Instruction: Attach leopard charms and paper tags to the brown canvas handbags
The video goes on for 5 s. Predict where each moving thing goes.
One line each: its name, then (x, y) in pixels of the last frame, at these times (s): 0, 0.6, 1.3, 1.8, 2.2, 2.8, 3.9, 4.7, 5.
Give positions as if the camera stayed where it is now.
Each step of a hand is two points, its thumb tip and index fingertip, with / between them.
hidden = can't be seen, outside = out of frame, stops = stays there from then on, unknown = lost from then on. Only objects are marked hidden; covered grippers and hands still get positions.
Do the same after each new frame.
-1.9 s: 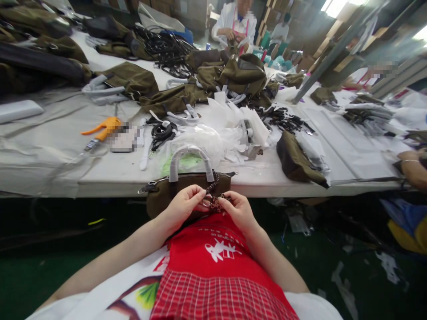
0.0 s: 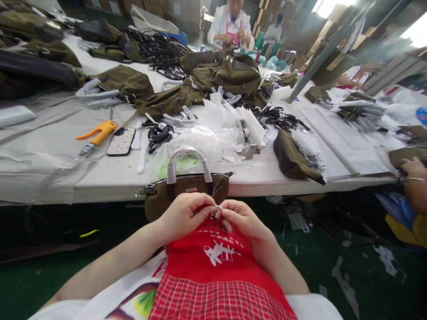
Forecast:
brown canvas handbag with wrapped handles: (187, 194) (191, 200) (190, 203) (189, 207) (180, 210) (180, 213) (181, 210) (180, 204) (178, 205)
leopard charm with ring and chain: (220, 219) (229, 202) (225, 183) (214, 182) (211, 185) (206, 188) (202, 201) (201, 202) hidden
left hand: (213, 208)/(215, 212) (202, 165)/(194, 158) (214, 182)/(208, 179) (212, 174)/(206, 180) (208, 182)/(206, 187) (206, 174)/(200, 176) (201, 177)/(197, 178) (222, 171)/(222, 175) (224, 180)/(225, 184)
right hand: (222, 211)/(218, 218) (240, 195)/(236, 202) (228, 184)/(226, 190) (216, 183)/(214, 187) (211, 191)/(209, 193) (213, 190)/(208, 182) (204, 199)/(209, 206) (239, 168)/(238, 160) (250, 164)/(244, 159)

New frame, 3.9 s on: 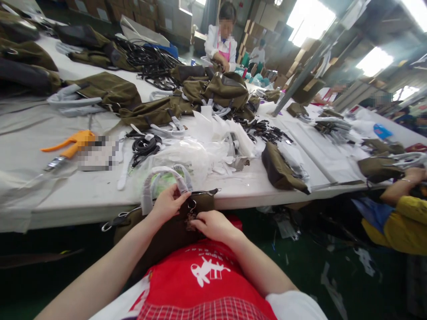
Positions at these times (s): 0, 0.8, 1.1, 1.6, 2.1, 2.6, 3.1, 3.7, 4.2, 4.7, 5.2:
leopard charm with ring and chain: (191, 220) (190, 221) hidden hidden hidden (194, 221) (198, 232) (193, 220) (195, 224) (195, 228) (195, 227)
left hand: (191, 194)/(187, 194) (213, 186)/(213, 190) (215, 196)/(216, 200) (210, 200)/(211, 204) (204, 203)/(204, 206) (207, 231)/(204, 216) (200, 226)/(200, 231) (196, 212)/(194, 213) (197, 212)/(193, 220) (195, 225)/(194, 224) (194, 226)/(194, 225)
right hand: (194, 218)/(200, 224) (230, 181)/(229, 173) (241, 176)/(235, 172) (253, 168)/(249, 169) (263, 166)/(259, 167) (223, 218)/(222, 221) (207, 233)/(202, 229) (198, 218)/(197, 223) (200, 220)/(200, 224) (208, 218)/(202, 217) (206, 218)/(198, 217)

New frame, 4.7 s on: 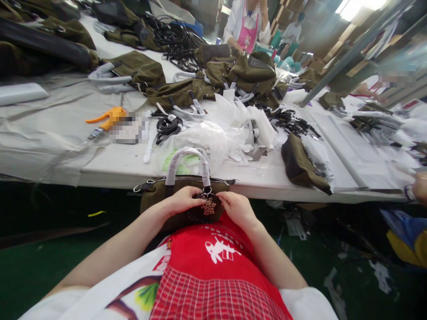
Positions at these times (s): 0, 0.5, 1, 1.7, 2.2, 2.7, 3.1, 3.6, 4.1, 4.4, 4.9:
left hand: (209, 203)/(208, 203) (208, 203)/(208, 203) (208, 203)/(209, 202) (208, 202)/(208, 202) (208, 203)/(207, 203) (203, 196)/(204, 201) (203, 190)/(204, 190) (202, 194)/(204, 193) (197, 189)/(197, 192) (204, 195)/(204, 193) (205, 193)/(208, 193)
right hand: (221, 199)/(215, 197) (219, 198)/(212, 197) (219, 194)/(211, 193) (214, 193)/(210, 196) (209, 195)/(207, 199) (208, 195)/(205, 194) (208, 194)/(204, 196) (207, 196)/(205, 197) (210, 195)/(204, 193) (211, 191)/(209, 197) (211, 194)/(211, 201)

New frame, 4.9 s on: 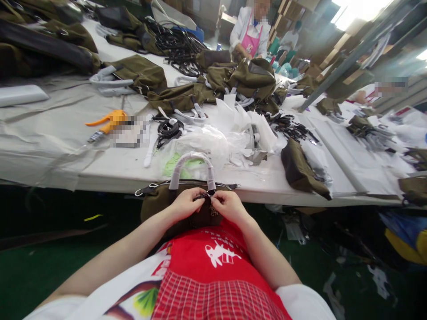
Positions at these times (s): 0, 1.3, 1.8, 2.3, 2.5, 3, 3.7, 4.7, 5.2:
leopard charm with ring and chain: (213, 208) (210, 201) (208, 198) (207, 198) (207, 198) (207, 200) (210, 202) (215, 201) (212, 199)
left hand: (206, 199)/(209, 198) (210, 192)/(209, 197) (205, 184)/(203, 188) (206, 187)/(202, 188) (207, 178)/(201, 182) (205, 192)/(206, 193) (214, 192)/(212, 192) (215, 183)/(211, 184) (213, 192)/(213, 201)
right hand: (212, 200)/(213, 207) (211, 197)/(211, 200) (215, 194)/(212, 189) (214, 192)/(213, 192) (213, 191)/(214, 192) (213, 191)/(213, 193) (212, 188)/(211, 189) (220, 201)/(219, 197) (217, 196)/(218, 193)

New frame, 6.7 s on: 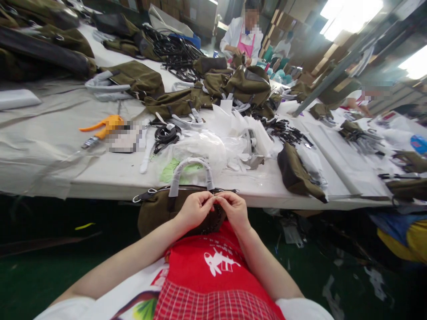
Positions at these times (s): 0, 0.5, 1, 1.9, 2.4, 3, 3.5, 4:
brown canvas handbag with wrapped handles: (182, 210) (193, 204) (188, 213) (192, 218) stops
leopard charm with ring and chain: (216, 207) (201, 201) stops
white wrapping sheet: hidden hidden hidden (223, 119) (220, 115) (209, 156) (199, 229) (157, 217)
right hand: (220, 197)/(219, 198) (215, 210)/(216, 199) (216, 203)/(216, 198) (230, 123)/(230, 122) (229, 113)/(227, 110) (240, 166)/(245, 154) (224, 208)/(219, 203) (219, 201)/(221, 200)

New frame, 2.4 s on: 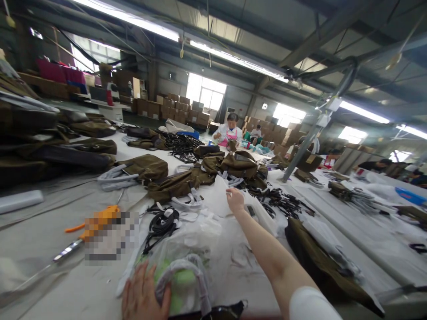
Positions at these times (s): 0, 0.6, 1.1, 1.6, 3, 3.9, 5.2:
white wrapping sheet: (220, 197) (219, 281) outside outside outside outside outside
left hand: (165, 284)/(155, 261) (146, 319)/(157, 276) outside outside outside outside outside
right hand: (228, 194)/(226, 192) (257, 290)/(258, 265) outside outside outside (223, 309)/(228, 313) outside

